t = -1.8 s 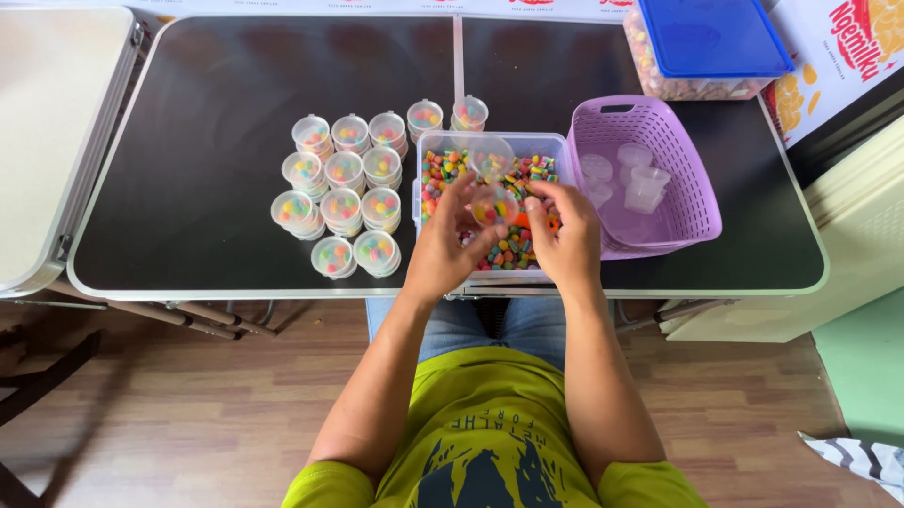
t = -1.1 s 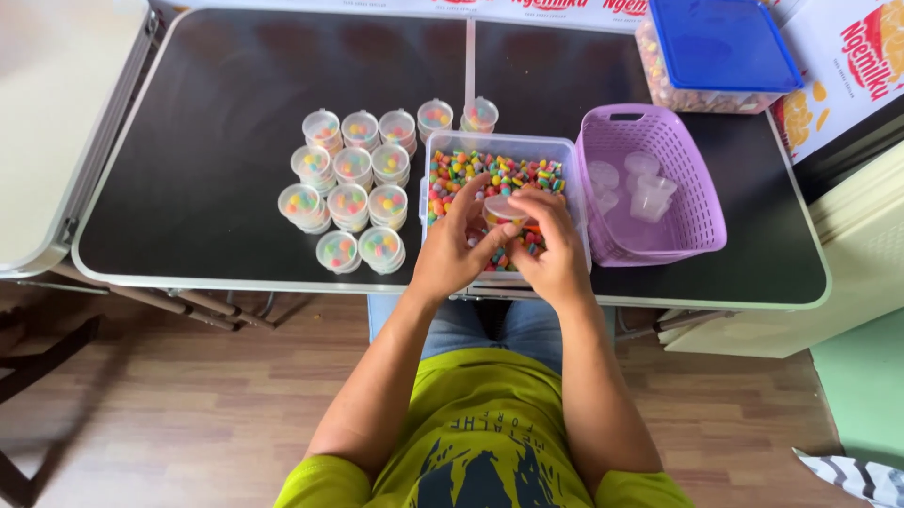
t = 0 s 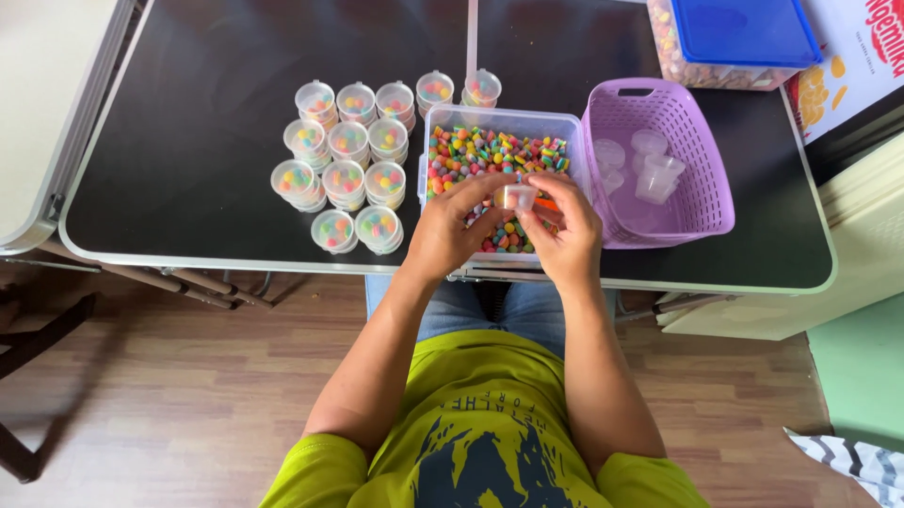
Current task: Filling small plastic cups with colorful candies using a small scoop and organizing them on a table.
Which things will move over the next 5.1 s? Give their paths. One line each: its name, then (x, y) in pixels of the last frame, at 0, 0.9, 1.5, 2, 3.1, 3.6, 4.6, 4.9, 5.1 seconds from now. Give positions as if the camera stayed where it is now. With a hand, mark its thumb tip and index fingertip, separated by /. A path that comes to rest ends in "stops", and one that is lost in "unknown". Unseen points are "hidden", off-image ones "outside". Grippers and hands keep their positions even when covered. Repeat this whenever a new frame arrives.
left hand: (512, 210)/(517, 176) (507, 210)/(520, 187) (514, 211)/(522, 184) (518, 215)/(520, 192) (511, 217)/(519, 195) (514, 216)/(516, 196) (515, 214)/(513, 186) (515, 216)/(517, 192) (520, 216)/(520, 189)

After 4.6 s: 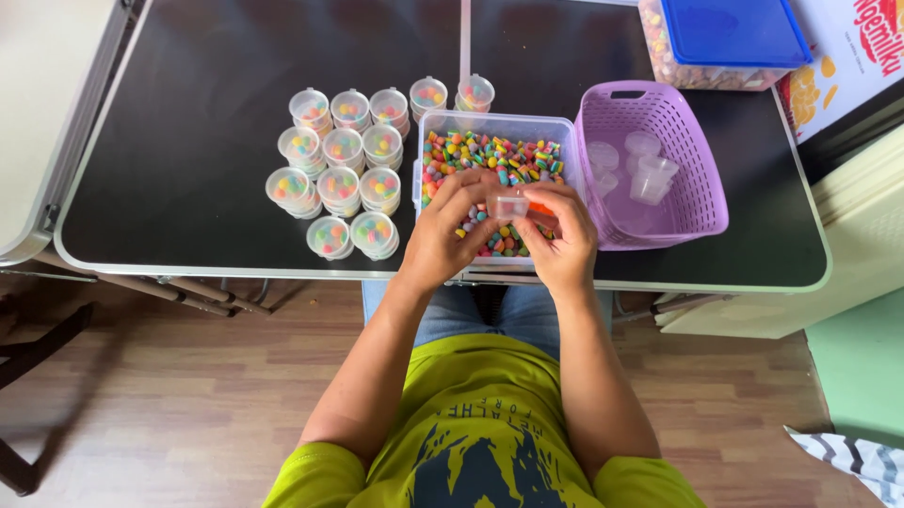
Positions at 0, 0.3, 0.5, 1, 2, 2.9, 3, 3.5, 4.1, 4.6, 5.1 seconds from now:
small clear plastic cup with hinged lid: (508, 206) (511, 208) (511, 209) (520, 218) (530, 210) (265, 209) (244, 235) (287, 240) (300, 243) (273, 240) (239, 230)
left hand: (507, 217)/(504, 189) (507, 219)/(509, 195) (512, 219)/(511, 192) (515, 227)/(516, 199) (527, 225)/(527, 193) (294, 230)/(266, 212) (261, 253)/(239, 237) (293, 262)/(289, 244) (301, 245)/(288, 226) (296, 258)/(262, 236) (260, 243)/(242, 233)
right hand: (512, 210)/(526, 190) (515, 210)/(530, 187) (515, 211)/(532, 188) (520, 219)/(540, 203) (532, 220)/(568, 189) (507, 210)/(529, 175) (507, 209)/(525, 174) (511, 210)/(528, 178) (659, 177)/(659, 164) (614, 176)/(612, 162) (612, 182)/(611, 169)

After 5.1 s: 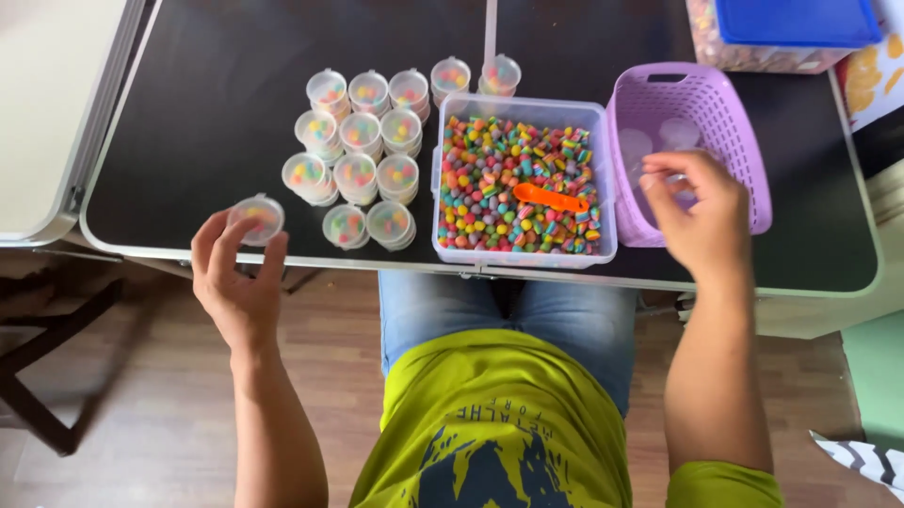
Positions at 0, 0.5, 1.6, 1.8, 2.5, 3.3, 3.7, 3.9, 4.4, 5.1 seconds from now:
small clear plastic cup with hinged lid: (257, 222) (524, 204) (533, 213) (532, 212) (537, 204) (536, 210) stops
left hand: (278, 234)/(260, 224) (547, 217)/(533, 180) (534, 222)/(536, 197) (528, 224)/(528, 204) (527, 220)/(528, 196) (528, 223)/(530, 201) (532, 226)/(538, 207) (531, 223)/(535, 199) (531, 227)/(529, 194) (532, 228)/(527, 194)
right hand: (649, 178)/(649, 164) (534, 205)/(526, 184) (531, 213)/(552, 198) (528, 216)/(549, 197) (535, 211)/(563, 189) (532, 215)/(572, 180) (528, 221)/(552, 205) (530, 215)/(554, 189) stops

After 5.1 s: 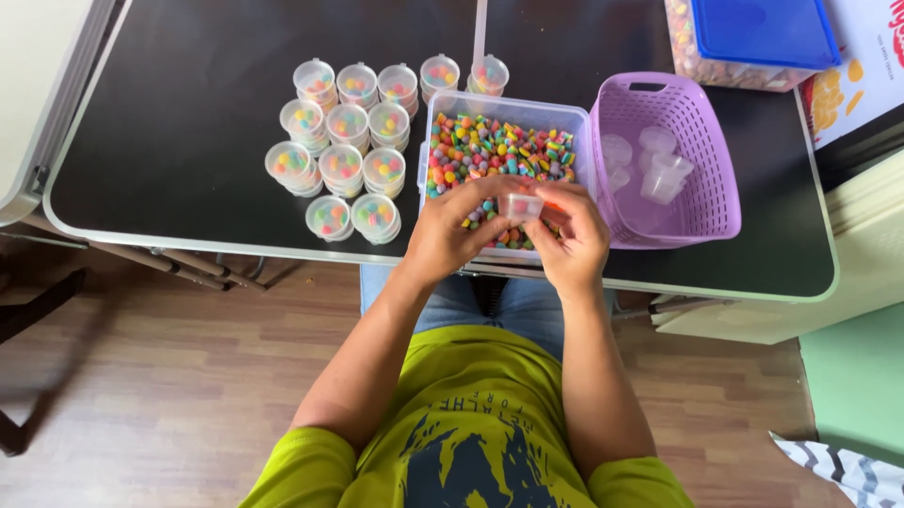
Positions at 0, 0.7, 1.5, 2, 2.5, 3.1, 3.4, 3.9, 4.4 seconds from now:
small clear plastic cup with hinged lid: (523, 207) (521, 210) (528, 209) (529, 212) (536, 232) (543, 238) (526, 232) (262, 231) (283, 225)
left hand: (521, 220)/(518, 186) (521, 217)/(525, 192) (523, 226)/(521, 185) (531, 225)/(535, 198) (532, 242)/(537, 207) (531, 251)/(543, 220) (541, 263)/(524, 209) (274, 254)/(257, 235) (286, 255)/(281, 226)
right hand: (521, 208)/(539, 188) (516, 209)/(542, 191) (528, 216)/(557, 194) (530, 215)/(550, 198) (538, 235)/(572, 208) (544, 238)/(578, 223) (522, 234)/(555, 223) (568, 232)/(599, 209) (665, 218)/(694, 203)

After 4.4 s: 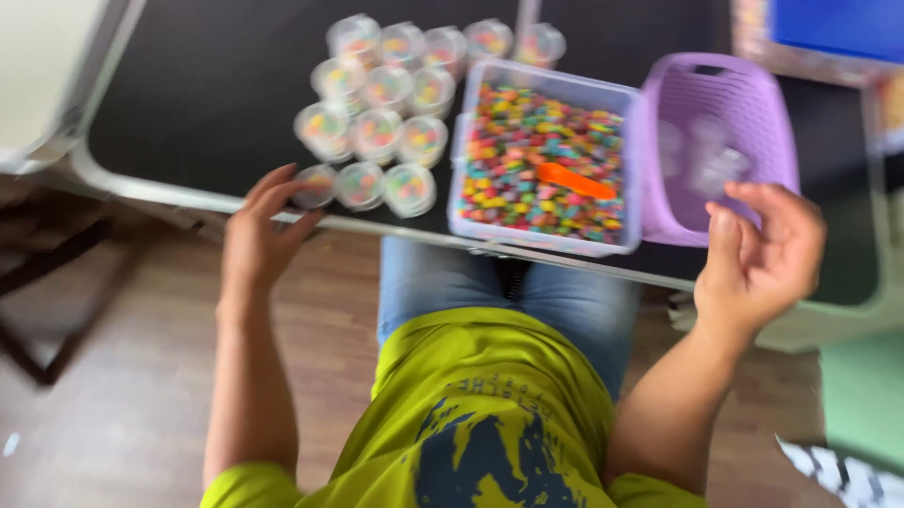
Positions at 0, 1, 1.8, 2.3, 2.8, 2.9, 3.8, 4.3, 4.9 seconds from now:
small orange scoop: (575, 181) (575, 181) (575, 181) (575, 181) (575, 181) (575, 181) (575, 168) (617, 103) (560, 98)
small clear plastic cup with hinged lid: hidden hidden hidden hidden (629, 117) (577, 134) (508, 130) (511, 130) (496, 118)
left hand: (315, 218)/(312, 188) (585, 196)/(603, 176) (572, 180)/(583, 162) (567, 177)/(577, 160) (577, 185)/(585, 122) (579, 189)/(584, 127) (515, 143)/(505, 123) (539, 155)/(487, 101) (519, 141)/(479, 100)
right hand: (731, 210)/(766, 195) (663, 180)/(677, 170) (685, 168)/(682, 159) (690, 158)/(685, 150) (643, 138)/(640, 141) (594, 161)/(588, 162) (608, 185)/(608, 180) (617, 92)/(621, 92) (561, 99)/(551, 92)

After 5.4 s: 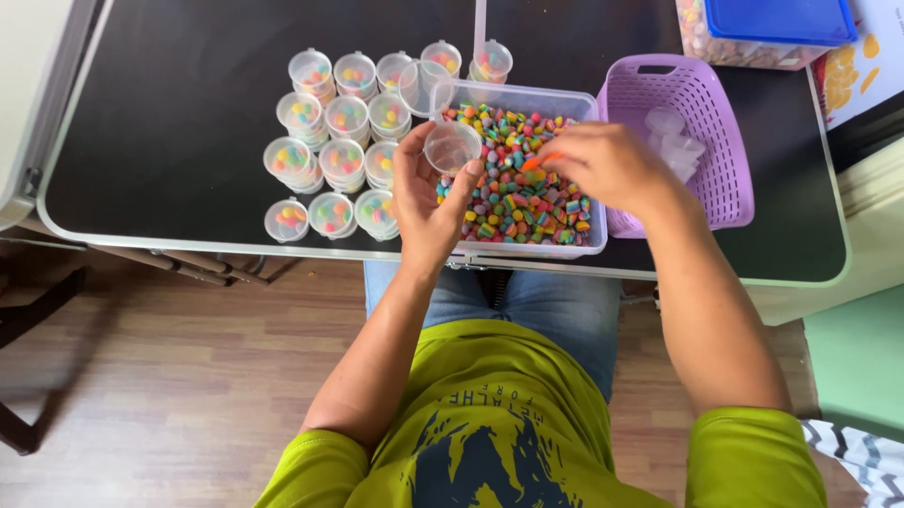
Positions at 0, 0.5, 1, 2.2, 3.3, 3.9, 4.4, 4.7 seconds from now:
small orange scoop: (544, 159) (545, 127) (508, 150) (524, 141) (542, 146) (575, 127) (596, 128) (578, 120)
small clear plastic cup with hinged lid: (452, 148) (460, 150) (448, 147) (466, 151) (507, 170) (501, 166) (483, 157) (483, 159)
left hand: (479, 166)/(428, 126) (490, 171)/(436, 127) (476, 165)/(424, 127) (497, 171)/(441, 121) (534, 198)/(498, 140) (527, 192)/(489, 136) (511, 181)/(468, 129) (514, 183)/(468, 130)
right hand: (539, 166)/(539, 158) (542, 121)/(537, 120) (506, 145)/(506, 138) (528, 129)/(520, 135) (553, 130)/(540, 134) (591, 116)/(576, 113) (599, 117)/(596, 126) (583, 116)/(573, 122)

